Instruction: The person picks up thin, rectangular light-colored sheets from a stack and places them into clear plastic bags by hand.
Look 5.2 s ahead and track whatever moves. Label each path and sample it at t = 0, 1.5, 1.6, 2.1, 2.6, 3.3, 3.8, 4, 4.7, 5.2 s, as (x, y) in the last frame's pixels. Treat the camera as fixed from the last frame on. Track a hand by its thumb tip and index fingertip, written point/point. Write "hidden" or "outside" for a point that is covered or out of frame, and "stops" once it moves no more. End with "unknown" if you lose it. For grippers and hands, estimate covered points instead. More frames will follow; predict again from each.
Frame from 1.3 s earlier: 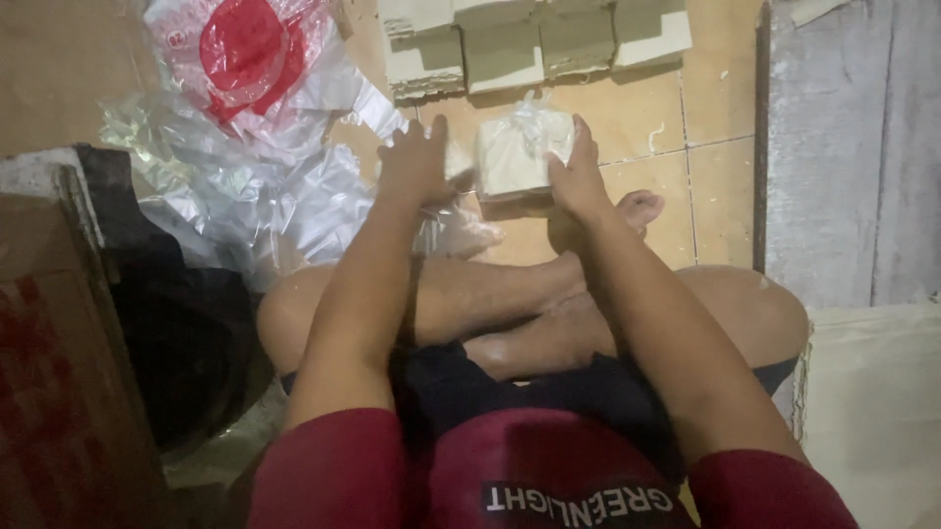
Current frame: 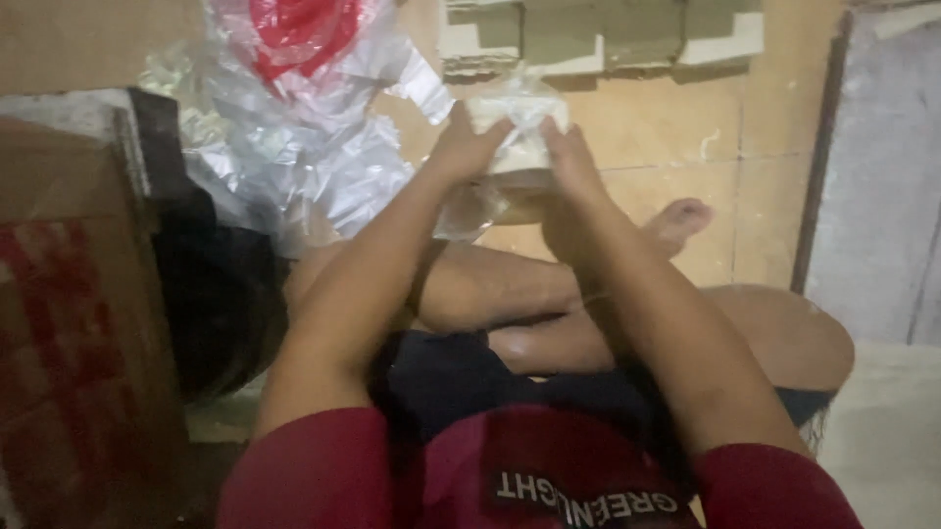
tied clear bag of pale sheets: (518, 129) (401, 109) stops
bunch of clear plastic bags: (441, 210) (381, 186) (377, 191) (448, 208) (400, 160) (351, 192) stops
single clear plastic bag: hidden hidden hidden (480, 205) (565, 200) (630, 171) (602, 163) (578, 156) (630, 215) (601, 136)
left hand: (515, 116)/(462, 102) (329, 170)/(328, 132) (332, 171)/(339, 127) (410, 150)/(392, 133) (340, 131)/(325, 132) (593, 166)/(592, 172) (517, 99)/(524, 115) (515, 103)/(504, 109) (608, 204)/(609, 199) (570, 21)/(563, 13)
right hand: (525, 109)/(555, 121) (501, 171)/(515, 150) (492, 180)/(507, 151) (554, 165)/(548, 186) (673, 142)/(652, 157) (632, 202)/(666, 121) (704, 211)/(646, 173) (626, 197)/(629, 206) (629, 187)/(650, 228) (667, 162)/(663, 112)

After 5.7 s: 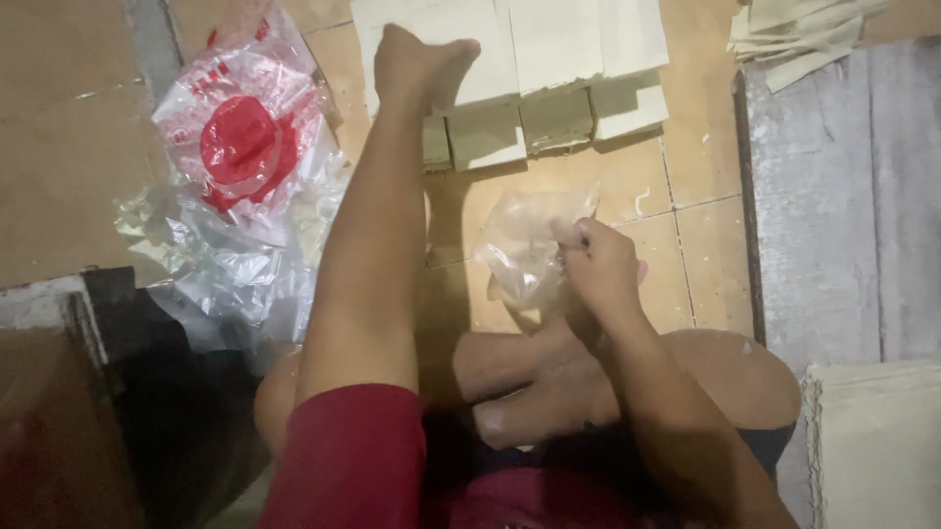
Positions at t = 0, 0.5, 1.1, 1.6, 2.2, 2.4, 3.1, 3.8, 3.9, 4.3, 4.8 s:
single clear plastic bag: (529, 242) (525, 241) (571, 286) (609, 314) (566, 320) (530, 284) (485, 217) (510, 214) (516, 220) (501, 244) (490, 279)
stack of pale rectangular sheets: (459, 51) (462, 52) (503, 249) (580, 319) (548, 294) (525, 269) (495, 197) (521, 202) (520, 219) (501, 244) (490, 284)
left hand: (464, 59)/(419, 57) (467, 58)/(427, 43) (505, 261)/(462, 171) (552, 342)/(592, 287) (534, 317)/(564, 261) (525, 275)/(514, 213) (482, 191)/(490, 190) (509, 227)/(502, 208) (499, 227)/(484, 174) (479, 222)/(483, 229) (485, 222)/(505, 199)
right hand: (562, 223)/(589, 261) (556, 245)/(564, 245) (594, 245)/(603, 281) (655, 241)/(654, 277) (571, 260)/(569, 290) (538, 280)/(540, 304) (494, 319)/(497, 321) (516, 278)/(510, 283) (517, 276)/(513, 282) (528, 252)/(528, 266) (498, 264)/(518, 272)

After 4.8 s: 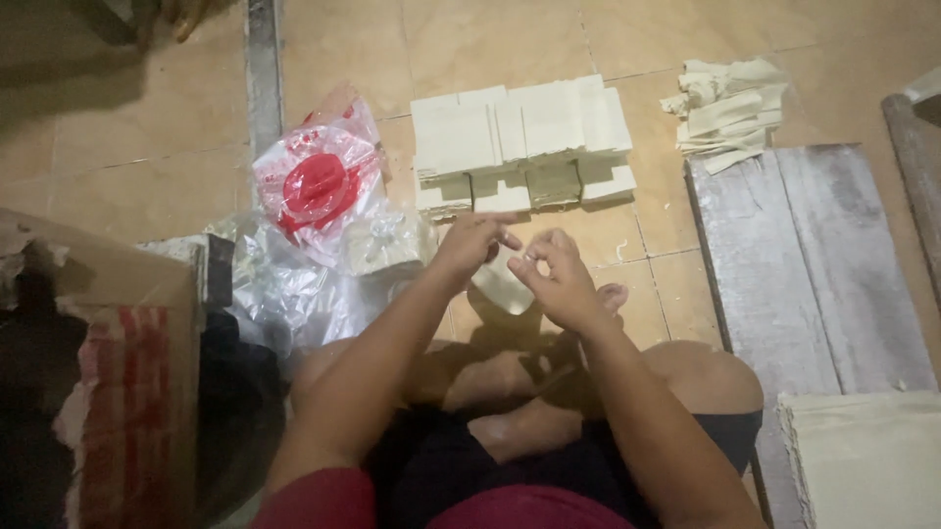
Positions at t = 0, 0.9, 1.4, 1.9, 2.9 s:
single clear plastic bag: (504, 279) (523, 300) (524, 302) (507, 297) (514, 274)
stack of pale rectangular sheets: (504, 284) (522, 305) (524, 306) (507, 301) (515, 277)
left hand: (502, 236)/(517, 224) (522, 268)/(521, 271) (522, 273)/(521, 277) (523, 255)/(526, 265) (524, 278)/(511, 240)
right hand: (512, 259)/(527, 271) (534, 268)/(538, 256) (536, 269)/(541, 257) (528, 267)/(530, 256) (515, 249)/(516, 240)

